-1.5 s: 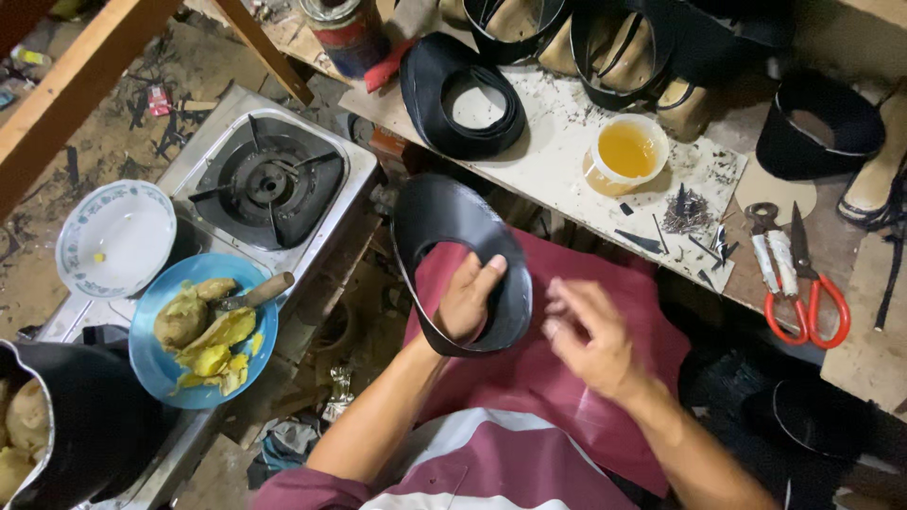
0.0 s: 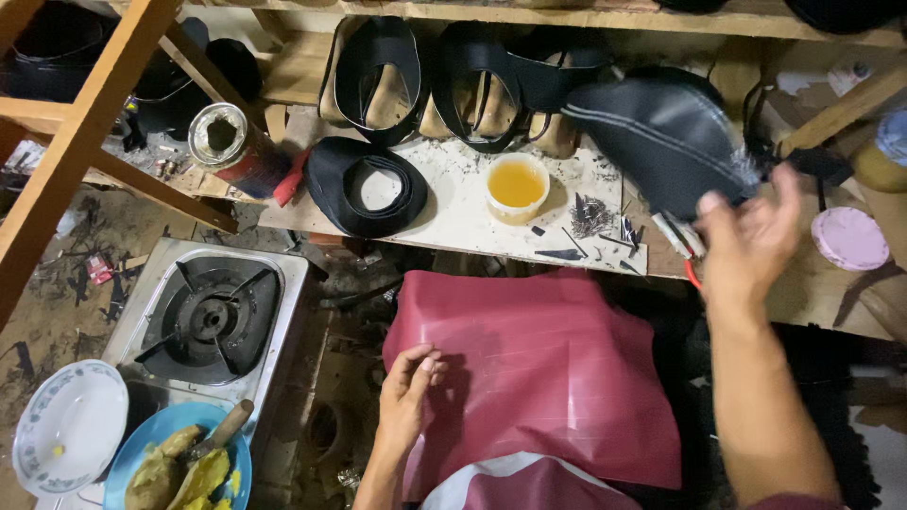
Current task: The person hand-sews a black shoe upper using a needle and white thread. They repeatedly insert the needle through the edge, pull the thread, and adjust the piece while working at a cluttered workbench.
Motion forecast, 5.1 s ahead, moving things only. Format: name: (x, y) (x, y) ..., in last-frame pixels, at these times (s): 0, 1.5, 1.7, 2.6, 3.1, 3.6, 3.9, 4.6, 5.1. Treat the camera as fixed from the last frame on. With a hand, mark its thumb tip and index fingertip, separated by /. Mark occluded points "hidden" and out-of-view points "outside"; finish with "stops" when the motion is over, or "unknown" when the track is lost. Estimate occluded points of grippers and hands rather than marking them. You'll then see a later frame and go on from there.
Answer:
black shoe upper with white stitching: (663, 139) (655, 95) stops
black shoe upper: (349, 181) (349, 181) (380, 182) (474, 394) (433, 398) (443, 404) (441, 403) (430, 366) (414, 311)
left hand: (428, 363)/(432, 348) (418, 252)/(398, 206) (411, 248)/(407, 251) (477, 356)/(483, 346) (503, 353)/(502, 350) (482, 357)/(468, 352) (481, 363)/(472, 343) (449, 354)/(447, 316) (451, 331)/(463, 293)
right hand: (706, 196)/(780, 161) (554, 318)/(556, 290) (546, 323)/(545, 295) (519, 332)/(516, 300) (500, 353)/(494, 322) (508, 343)/(503, 310) (514, 339)/(495, 303) (510, 214)/(517, 178) (517, 322)/(488, 299)

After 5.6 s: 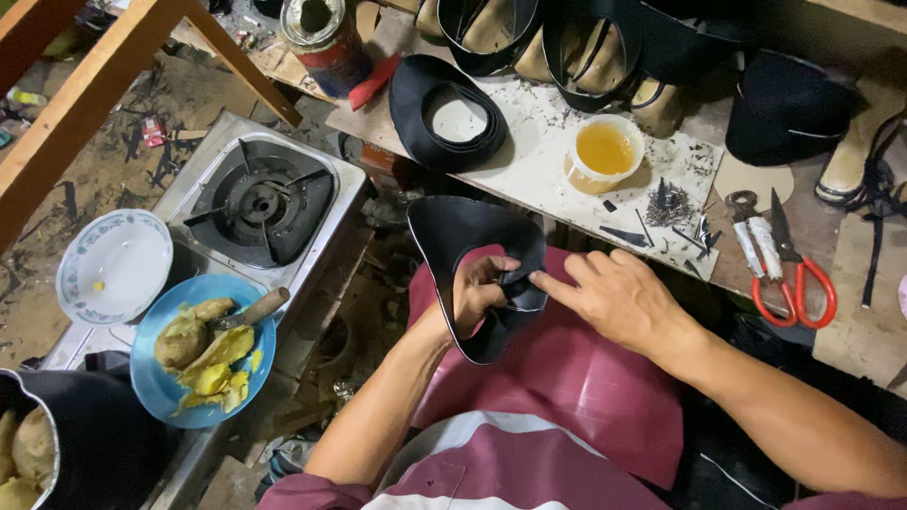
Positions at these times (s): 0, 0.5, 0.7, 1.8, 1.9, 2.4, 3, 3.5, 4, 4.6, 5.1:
black shoe upper: (475, 269) (486, 298) (484, 297) (435, 304) (445, 306) (497, 305) (480, 303) (504, 312) (468, 347) (462, 315) (498, 336)
left hand: (499, 298)/(516, 268) (515, 302)/(533, 269) (507, 300)/(525, 266) (481, 287)/(480, 247) (490, 287)/(490, 245) (501, 297)/(507, 246) (490, 275)/(482, 240) (502, 294)/(483, 269) (494, 308)/(495, 294) (489, 282)/(497, 276) (519, 286)/(530, 274)
right hand: (577, 293)/(538, 277) (568, 328)/(536, 305) (581, 323)/(541, 303) (575, 241)/(579, 226) (553, 304)/(542, 279) (555, 338)/(510, 318) (547, 302)/(548, 266) (519, 301)/(546, 250) (565, 202)/(591, 166) (569, 259)/(568, 244) (565, 318)/(536, 291)

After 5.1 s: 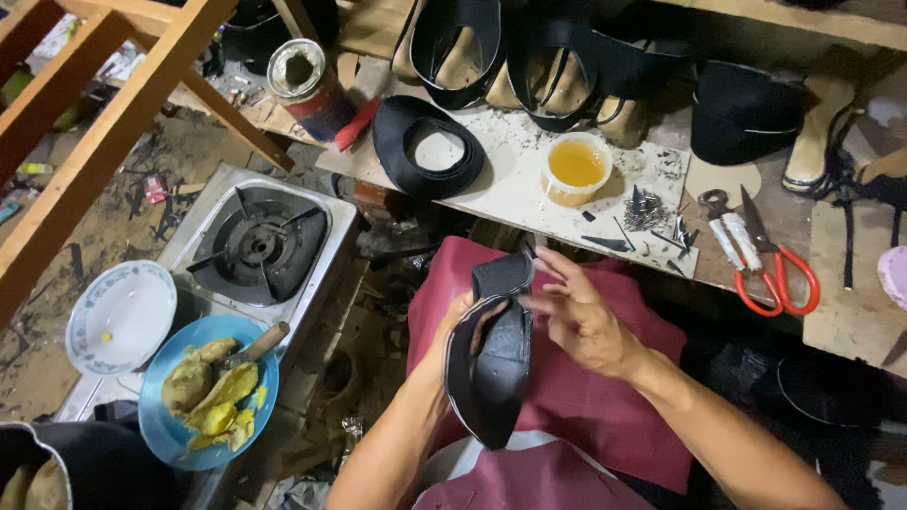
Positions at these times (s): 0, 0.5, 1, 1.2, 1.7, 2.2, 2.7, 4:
black shoe upper: (492, 347) (477, 331) (481, 333) (450, 348) (430, 352) (462, 354) (458, 354) (443, 323)
left hand: (507, 297)/(517, 285) (490, 285)/(502, 283) (457, 299)/(448, 267) (424, 277)/(439, 275) (457, 280)/(464, 272) (481, 281)/(487, 276) (484, 303)/(501, 299) (434, 273)/(448, 267)
right hand: (555, 324)/(523, 300) (551, 332)/(524, 318) (570, 241)/(563, 218) (576, 203)/(584, 182) (525, 294)/(516, 265) (537, 324)/(511, 311) (527, 323)/(519, 290) (515, 333)/(508, 287)

